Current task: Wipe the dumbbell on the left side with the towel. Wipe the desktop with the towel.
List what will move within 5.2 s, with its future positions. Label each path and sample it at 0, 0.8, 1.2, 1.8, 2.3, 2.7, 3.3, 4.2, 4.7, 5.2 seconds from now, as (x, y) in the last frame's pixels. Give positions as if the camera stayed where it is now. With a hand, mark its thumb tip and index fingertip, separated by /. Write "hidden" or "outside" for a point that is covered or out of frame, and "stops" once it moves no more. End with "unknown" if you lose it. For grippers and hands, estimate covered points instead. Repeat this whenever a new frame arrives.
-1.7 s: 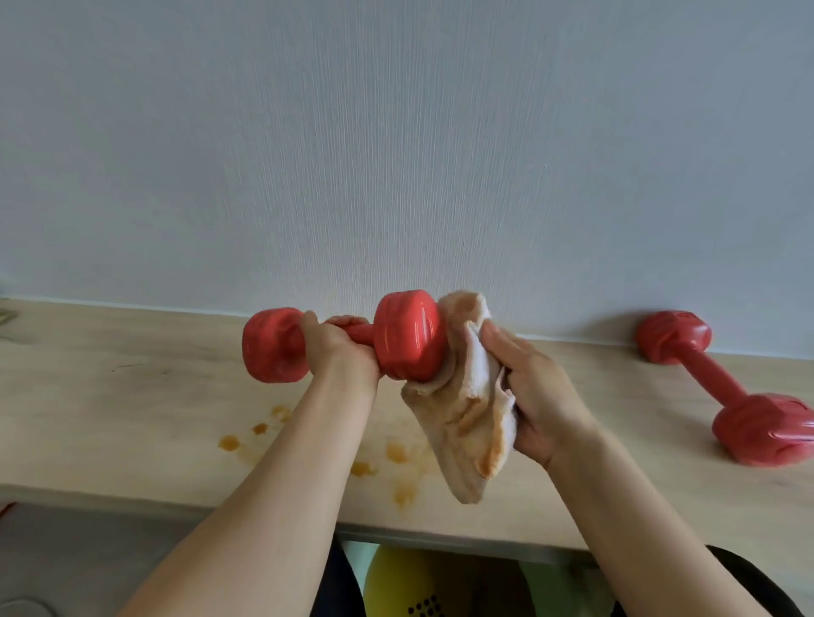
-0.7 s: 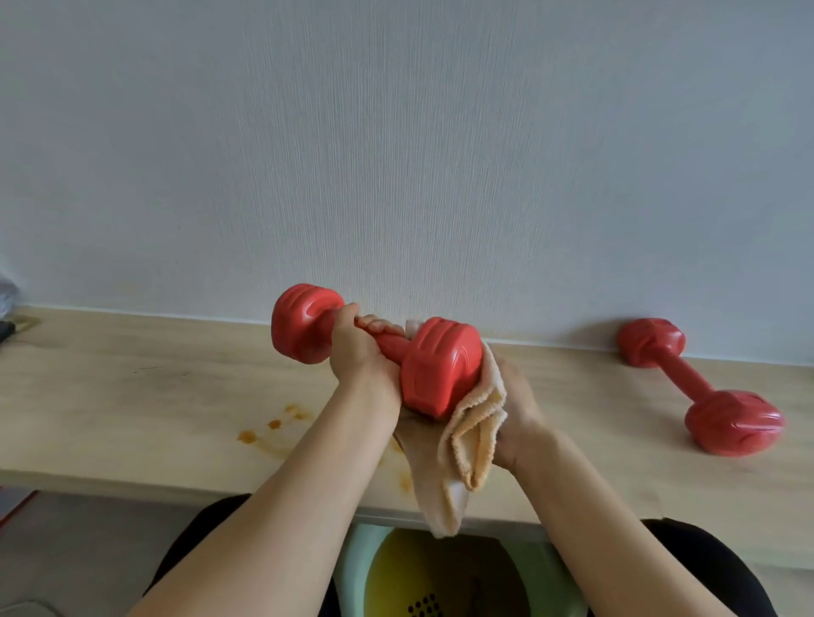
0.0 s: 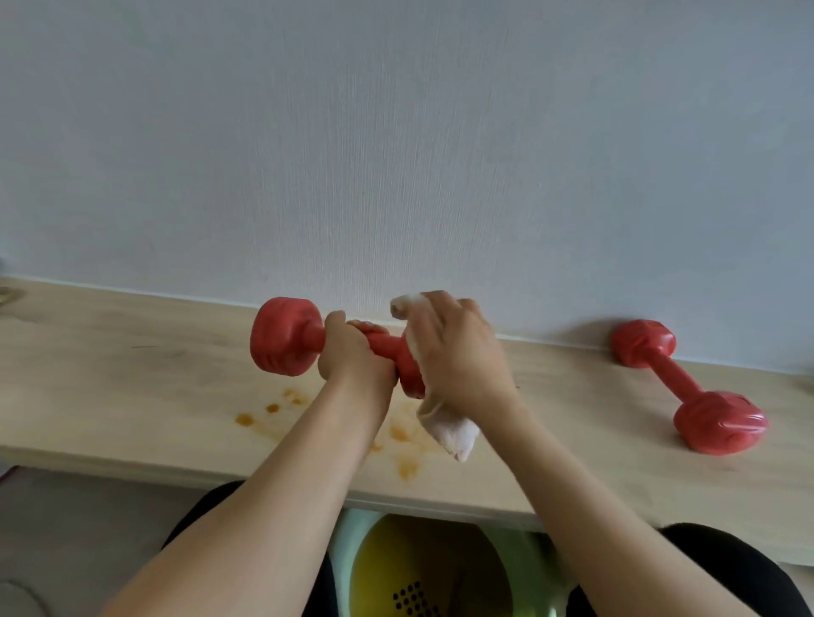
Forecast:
red dumbbell: (352, 343) (469, 354) (568, 382) (601, 378) (602, 377) (616, 375) stops
stained white towel: (436, 394) (635, 363) (692, 361) (734, 365) (723, 370) (723, 370) (573, 426) (509, 398) (496, 367) (434, 352)
left hand: (351, 310)/(356, 333) (484, 308)/(477, 330) (593, 345)/(583, 359) (625, 347)/(616, 363) (622, 372)/(614, 375) (640, 382)/(629, 375) (497, 375)/(504, 377) (558, 396)/(540, 376) (521, 367)/(514, 342) (457, 352)/(448, 328)
right hand: (413, 305)/(389, 310) (638, 297)/(620, 321) (723, 299)/(691, 319) (778, 316)/(738, 321) (762, 322)/(744, 328) (764, 325)/(734, 328) (570, 360)/(548, 371) (567, 392)/(557, 376) (543, 376)/(545, 364) (543, 380)/(547, 368)

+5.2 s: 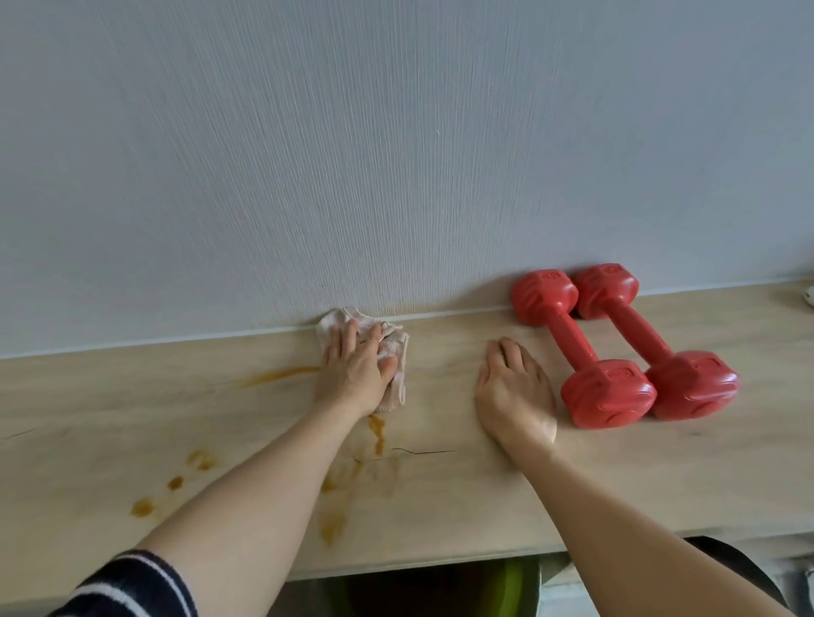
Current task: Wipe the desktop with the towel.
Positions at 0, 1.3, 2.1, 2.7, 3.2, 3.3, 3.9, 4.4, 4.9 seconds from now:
stained white towel: (365, 355) (332, 355) (328, 476) (295, 363) (199, 371) (200, 371) (213, 378) (250, 480) (177, 458)
left hand: (389, 351)/(378, 320) (353, 351)/(342, 323) (349, 490)/(346, 441) (315, 363)/(307, 339) (217, 364)/(197, 347) (220, 361)/(199, 344) (230, 370)/(220, 354) (266, 490)/(262, 455) (203, 450)/(189, 420)
right hand: (489, 364)/(494, 345) (450, 382)/(449, 357) (416, 396)/(417, 373) (364, 366)/(367, 349) (361, 368)/(366, 349) (362, 368)/(366, 348) (363, 371)/(365, 350) (331, 412)/(324, 375) (296, 426)/(287, 394)

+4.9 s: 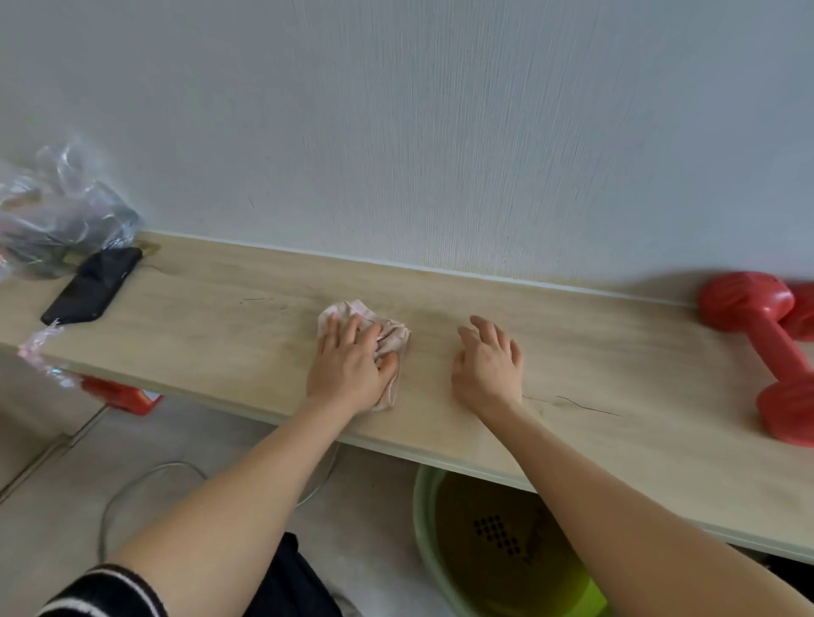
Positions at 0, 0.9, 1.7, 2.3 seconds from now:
stained white towel: (365, 349) (391, 329) (655, 435) (705, 595)
left hand: (388, 348)/(376, 323) (417, 326)/(405, 301) (698, 452)/(704, 418) outside/(765, 603)
right hand: (468, 351)/(460, 324) (571, 371)/(559, 351) (729, 440)/(715, 398) (785, 616)/(765, 587)

